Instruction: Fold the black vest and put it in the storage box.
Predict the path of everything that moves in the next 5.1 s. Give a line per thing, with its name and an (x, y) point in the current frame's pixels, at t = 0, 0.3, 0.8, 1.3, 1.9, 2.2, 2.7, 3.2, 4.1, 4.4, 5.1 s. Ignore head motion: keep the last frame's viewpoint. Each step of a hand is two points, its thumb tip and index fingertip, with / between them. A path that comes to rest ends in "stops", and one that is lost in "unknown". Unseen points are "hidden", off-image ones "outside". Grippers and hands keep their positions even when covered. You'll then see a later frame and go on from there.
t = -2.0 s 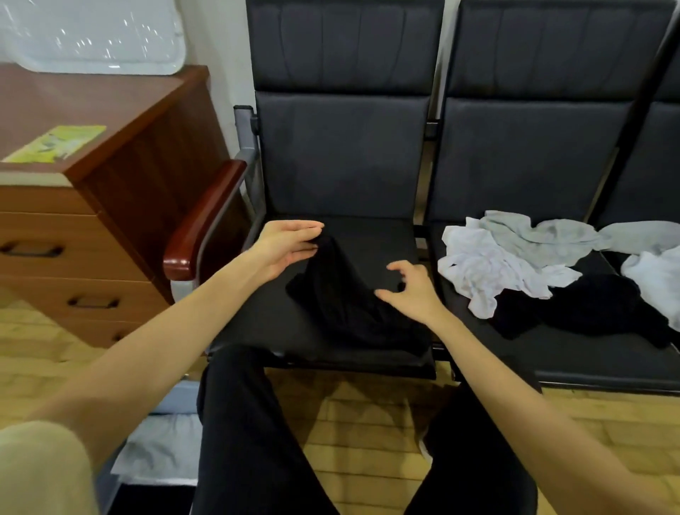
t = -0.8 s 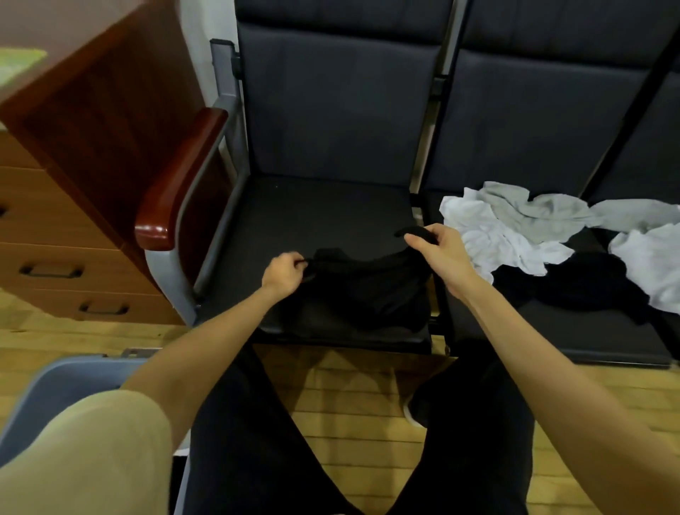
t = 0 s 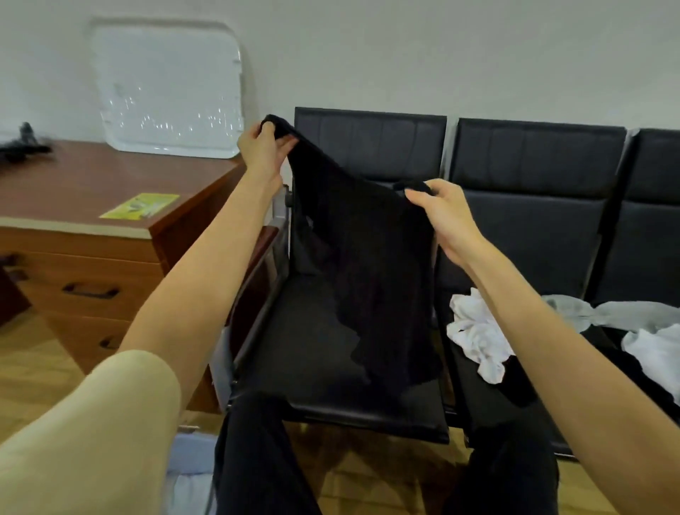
black vest: (374, 260) (344, 255) (336, 345) (344, 350) (358, 360) (359, 357) (357, 354) (353, 351) (356, 352) (361, 365) (351, 359)
left hand: (274, 133)/(278, 129) (253, 92)/(253, 90) (287, 217)/(291, 213) (333, 242)/(334, 242) (347, 285)/(348, 282) (304, 318)/(291, 319) (287, 288)/(287, 284) (296, 358)/(281, 349) (267, 359)/(259, 359) (262, 372)/(254, 374) (264, 384)/(259, 370)
right hand: (404, 189)/(406, 196) (405, 151)/(382, 160) (392, 296)/(382, 300) (414, 313)/(407, 314) (425, 338)/(434, 327) (417, 350)/(434, 344) (433, 343)/(433, 340) (370, 383)/(390, 388) (421, 391)/(422, 398) (455, 447)/(455, 457) (397, 373)/(405, 368)

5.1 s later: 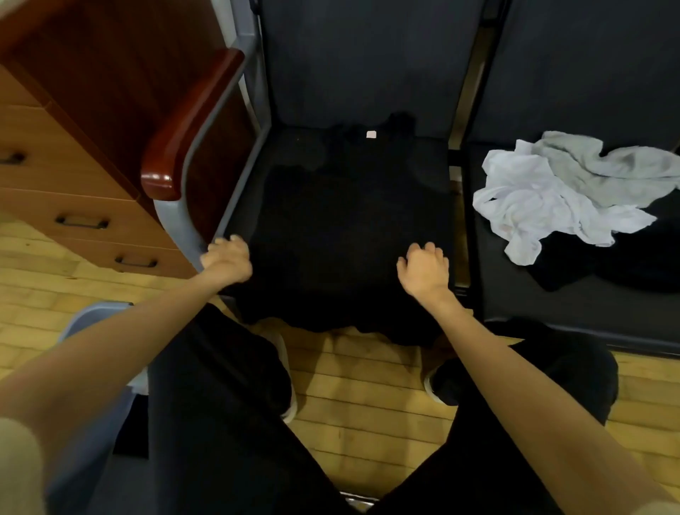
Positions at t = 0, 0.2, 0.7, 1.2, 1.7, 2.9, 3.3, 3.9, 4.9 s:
black vest: (345, 239) (351, 233) (351, 233) (355, 224) (355, 220) (357, 211) (359, 205) (350, 229) (351, 248)
left hand: (240, 268)/(235, 251) (294, 222)/(290, 199) (325, 199)/(315, 178) (330, 127)/(328, 120) (345, 139)/(345, 135) (343, 97)/(340, 91) (341, 61)/(337, 61) (313, 126)/(309, 124) (312, 218)/(309, 225)
right hand: (402, 255)/(413, 249) (401, 221)/(412, 201) (387, 198)/(395, 180) (407, 127)/(407, 110) (401, 123)/(406, 117) (423, 97)/(424, 95) (430, 70)/(429, 69) (424, 134)/(423, 132) (395, 250)/(402, 237)

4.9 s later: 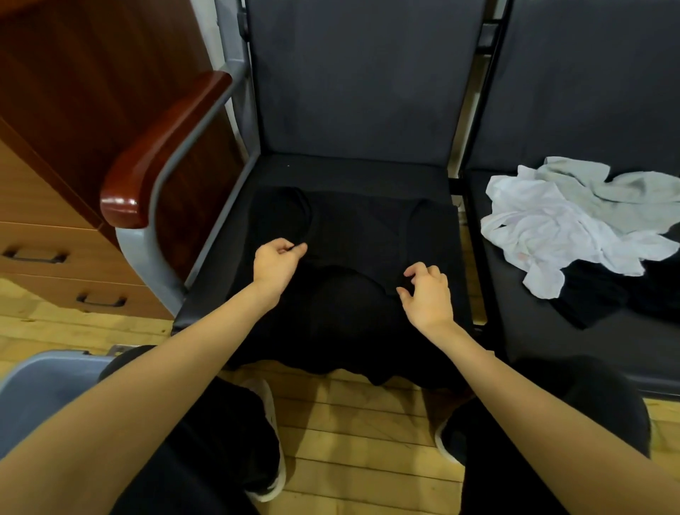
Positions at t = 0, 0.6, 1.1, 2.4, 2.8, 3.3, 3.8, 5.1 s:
black vest: (351, 281) (350, 290) (351, 291) (340, 320) (344, 333) (350, 290) (351, 253) (350, 256)
left hand: (305, 248)/(301, 256) (243, 324)/(211, 333) (240, 352)/(230, 347) (182, 347)/(197, 346) (189, 372)/(199, 360) (167, 247)/(178, 249) (234, 203)/(235, 199) (456, 311)/(459, 308)
right hand: (400, 283)/(408, 268) (462, 352)/(471, 367) (434, 374)/(452, 369) (495, 366)/(496, 362) (506, 387)/(520, 373) (524, 287)/(522, 278) (473, 220)/(468, 213) (449, 237)/(459, 236)

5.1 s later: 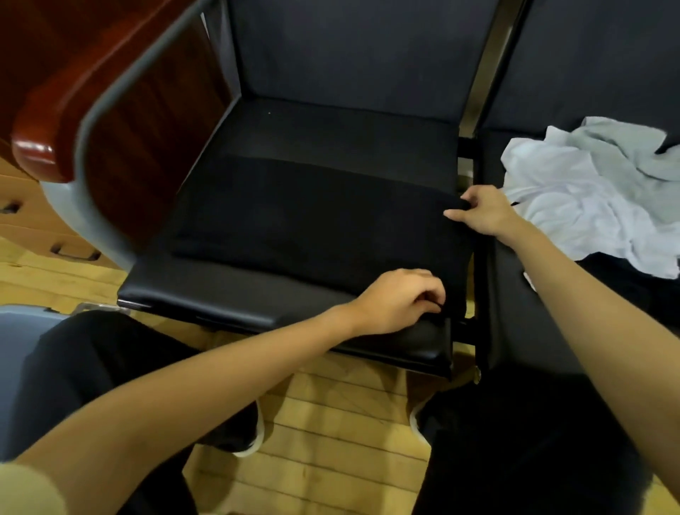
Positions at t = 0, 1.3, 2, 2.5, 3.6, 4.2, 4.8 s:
black vest: (324, 228) (310, 236) (336, 250) (364, 286) (324, 276) (245, 272) outside
left hand: (435, 304)/(439, 301) (337, 288)/(347, 273) (371, 335)/(361, 316) (337, 313)/(342, 288) (264, 297)/(254, 325) (139, 241)/(157, 238) outside
right hand: (444, 213)/(457, 212) (402, 189)/(415, 185) (432, 244)/(451, 244) (437, 214)/(432, 222) (345, 231)/(375, 234) (282, 210)/(317, 198) outside

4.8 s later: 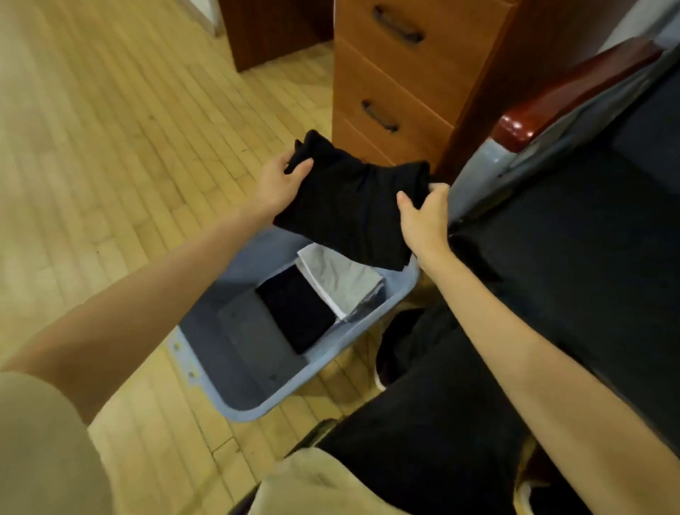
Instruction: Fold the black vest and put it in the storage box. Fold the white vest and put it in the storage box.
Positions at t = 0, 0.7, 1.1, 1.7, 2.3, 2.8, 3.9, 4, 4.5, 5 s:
black vest: (351, 204) (293, 302) (297, 296) (309, 300) stops
left hand: (311, 159)/(313, 164) (278, 274)/(274, 269) (277, 265)/(272, 258) (325, 219)/(326, 189) (634, 200)/(671, 146) outside outside outside outside outside
right hand: (404, 191)/(420, 188) (314, 321)/(332, 326) (312, 315)/(326, 319) (363, 239)/(387, 206) outside outside outside outside unknown

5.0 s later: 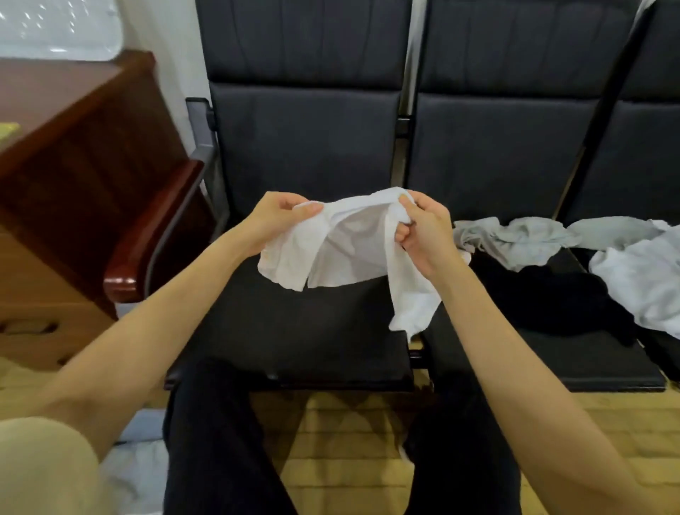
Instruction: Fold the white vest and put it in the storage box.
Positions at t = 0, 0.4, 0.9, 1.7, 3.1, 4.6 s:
white vest: (356, 246) (351, 297) (351, 299) (337, 315) (336, 313) (355, 223)
left hand: (321, 204)/(322, 215) (276, 290)/(274, 274) (272, 321)/(265, 324) (214, 358)/(227, 364) (222, 338)/(216, 341) (206, 25)/(206, 36)
right hand: (401, 199)/(388, 201) (355, 293)/(354, 298) (354, 308)/(355, 307) (260, 294)/(252, 283) (264, 307)/(274, 302) (469, 16)/(466, 36)

